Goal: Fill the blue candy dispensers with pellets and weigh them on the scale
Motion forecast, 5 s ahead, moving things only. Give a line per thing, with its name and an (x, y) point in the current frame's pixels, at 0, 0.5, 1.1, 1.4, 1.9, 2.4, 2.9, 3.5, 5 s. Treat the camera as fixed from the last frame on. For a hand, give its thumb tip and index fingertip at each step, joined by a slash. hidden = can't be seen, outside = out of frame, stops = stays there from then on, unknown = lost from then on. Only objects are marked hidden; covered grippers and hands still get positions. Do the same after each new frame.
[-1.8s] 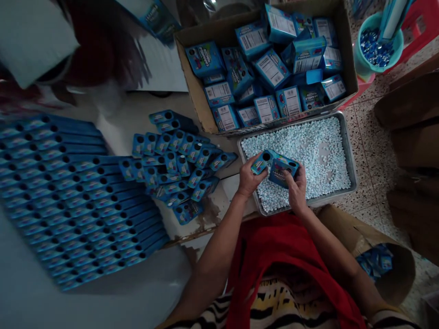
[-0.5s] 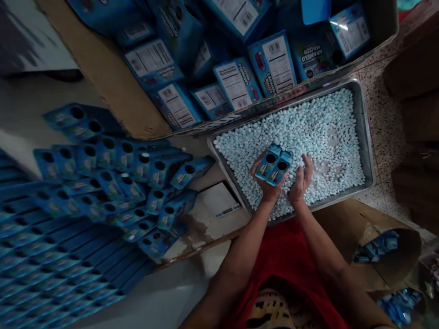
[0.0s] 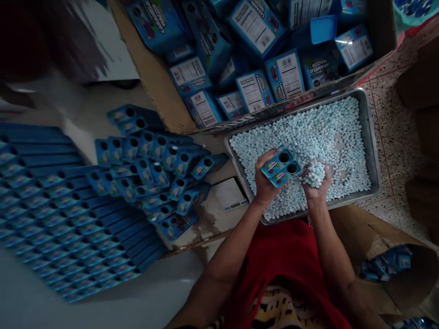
blue candy dispenser: (276, 164) (273, 166) (269, 168) (262, 165) (269, 153) (279, 161) (271, 165) (261, 161) (265, 168)
blue candy dispenser: (285, 174) (280, 176) (275, 178) (268, 174) (278, 162) (283, 173) (276, 175) (269, 172) (273, 178)
right hand: (323, 162)/(319, 164) (327, 158)/(315, 155) (315, 144)/(286, 154) (305, 166)/(275, 176) (298, 145)/(302, 136) (327, 149)/(318, 154) (318, 150)/(295, 157) (295, 182)/(303, 167) (302, 174)/(300, 171)

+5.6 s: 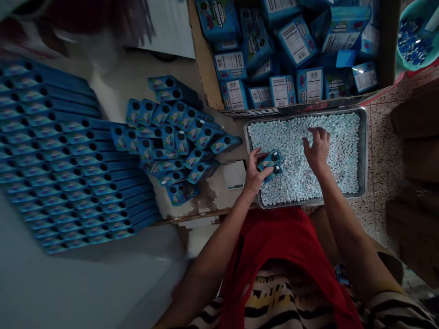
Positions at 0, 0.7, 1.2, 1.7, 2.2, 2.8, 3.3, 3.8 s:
blue candy dispenser: (269, 159) (272, 151) (285, 147) (292, 154) (273, 149) (204, 201) stops
blue candy dispenser: (272, 171) (273, 171) (273, 171) (273, 171) (273, 171) (273, 171) (269, 166) (245, 169)
left hand: (273, 166)/(264, 150) (276, 157)/(271, 144) (291, 153)/(285, 141) (297, 158)/(296, 150) (282, 155)/(270, 144) (212, 200)/(195, 206) (266, 171)/(270, 161) (250, 171)/(246, 163)
right hand: (303, 139)/(306, 130) (312, 145)/(309, 152) (314, 161)/(317, 163) (307, 163)/(305, 157) (329, 161)/(335, 161) (296, 165)/(300, 164) (301, 160)/(304, 164) (287, 160)/(295, 160)

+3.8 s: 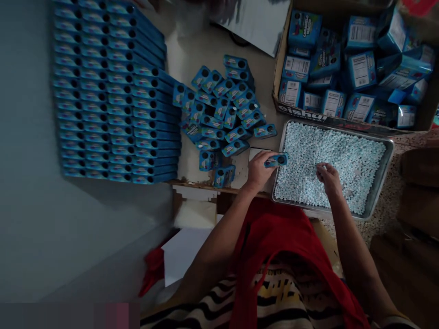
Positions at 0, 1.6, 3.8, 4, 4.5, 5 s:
blue candy dispenser: (276, 161) (183, 154) (190, 161) stops
blue candy dispenser: (333, 103) (334, 105) hidden (295, 150) (314, 164) (307, 170)
blue candy dispenser: (327, 53) (327, 53) hidden (296, 141) (315, 155) (307, 161)
left hand: (277, 164)/(278, 155) (186, 159)/(175, 154) unknown
right hand: (316, 165)/(319, 167) (336, 97)/(338, 94) (331, 186)/(332, 177) (337, 185)/(343, 179) (337, 175)/(333, 167) (351, 170)/(340, 172)

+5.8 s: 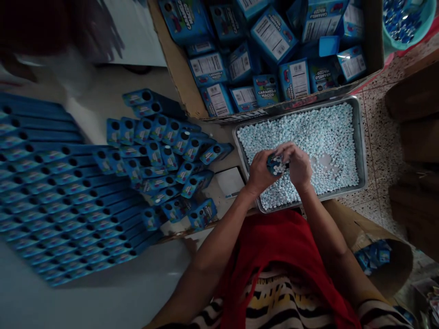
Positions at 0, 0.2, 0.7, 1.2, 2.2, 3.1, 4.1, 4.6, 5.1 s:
blue candy dispenser: (276, 168) (273, 166) (279, 153) (291, 174) (277, 161) (270, 168) (271, 168) (271, 179) (274, 180)
blue candy dispenser: (274, 160) (273, 155) (282, 145) (292, 164) (274, 151) (267, 158) (267, 157) (267, 167) (269, 169)
left hand: (279, 171)/(276, 154) (276, 170)/(272, 150) (281, 165)/(282, 143) (290, 179)/(291, 159) (284, 167)/(273, 148) (274, 171)/(263, 153) (272, 172)/(265, 153) (277, 185)/(262, 162) (277, 184)/(265, 166)
right hand: (296, 151)/(283, 164) (320, 148)/(300, 150) (306, 131)/(304, 122) (321, 140)/(313, 146) (317, 155)/(299, 155) (304, 142)/(296, 149) (308, 154)/(304, 153) (282, 157)/(282, 150) (286, 172)/(283, 169)

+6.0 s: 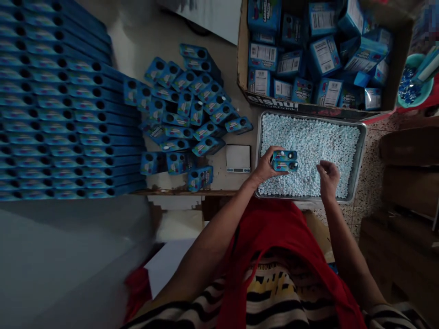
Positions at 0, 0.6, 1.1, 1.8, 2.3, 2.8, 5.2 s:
blue candy dispenser: (285, 166) (257, 176) (112, 220) hidden hidden (164, 178) (164, 178)
blue candy dispenser: (285, 155) (255, 164) (91, 219) hidden hidden (153, 182) (153, 182)
blue candy dispenser: (325, 56) (325, 56) (325, 56) (325, 56) (311, 56) (286, 124) (264, 133)
blue candy dispenser: (329, 93) (329, 93) (329, 93) (330, 95) (336, 79) (320, 137) (266, 144)
left hand: (290, 172)/(282, 151) (264, 183)/(249, 159) (136, 204)/(96, 219) (244, 44)/(241, 32) (309, 70)/(312, 59) (293, 117)/(288, 118) (278, 152)/(269, 142)
right hand: (317, 164)/(319, 162) (301, 173)/(298, 169) (289, 171)/(288, 168) (323, 92)/(342, 94) (318, 94)/(349, 73) (327, 129)/(321, 140) (309, 143)/(307, 136)

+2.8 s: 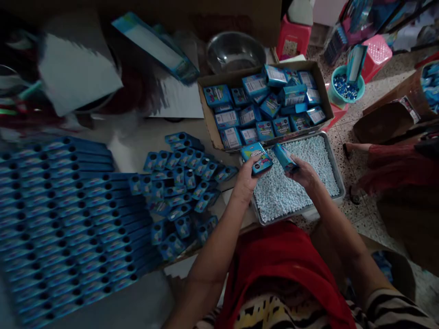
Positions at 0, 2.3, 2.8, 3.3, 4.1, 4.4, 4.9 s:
blue candy dispenser: (257, 159) (245, 171) (266, 163) (272, 168) (281, 176) (277, 177) (269, 179)
blue candy dispenser: (284, 159) (251, 178) (269, 170) (275, 175) (284, 182) (281, 183) (271, 187)
left hand: (259, 153)/(257, 153) (262, 181)/(252, 175) (275, 174)/(267, 167) unknown
right hand: (285, 152)/(288, 159) (283, 163)/(281, 157) (278, 157)/(278, 155) (312, 159)/(304, 164) (307, 155)/(298, 161) (302, 163)/(291, 172) (311, 176)/(312, 170)

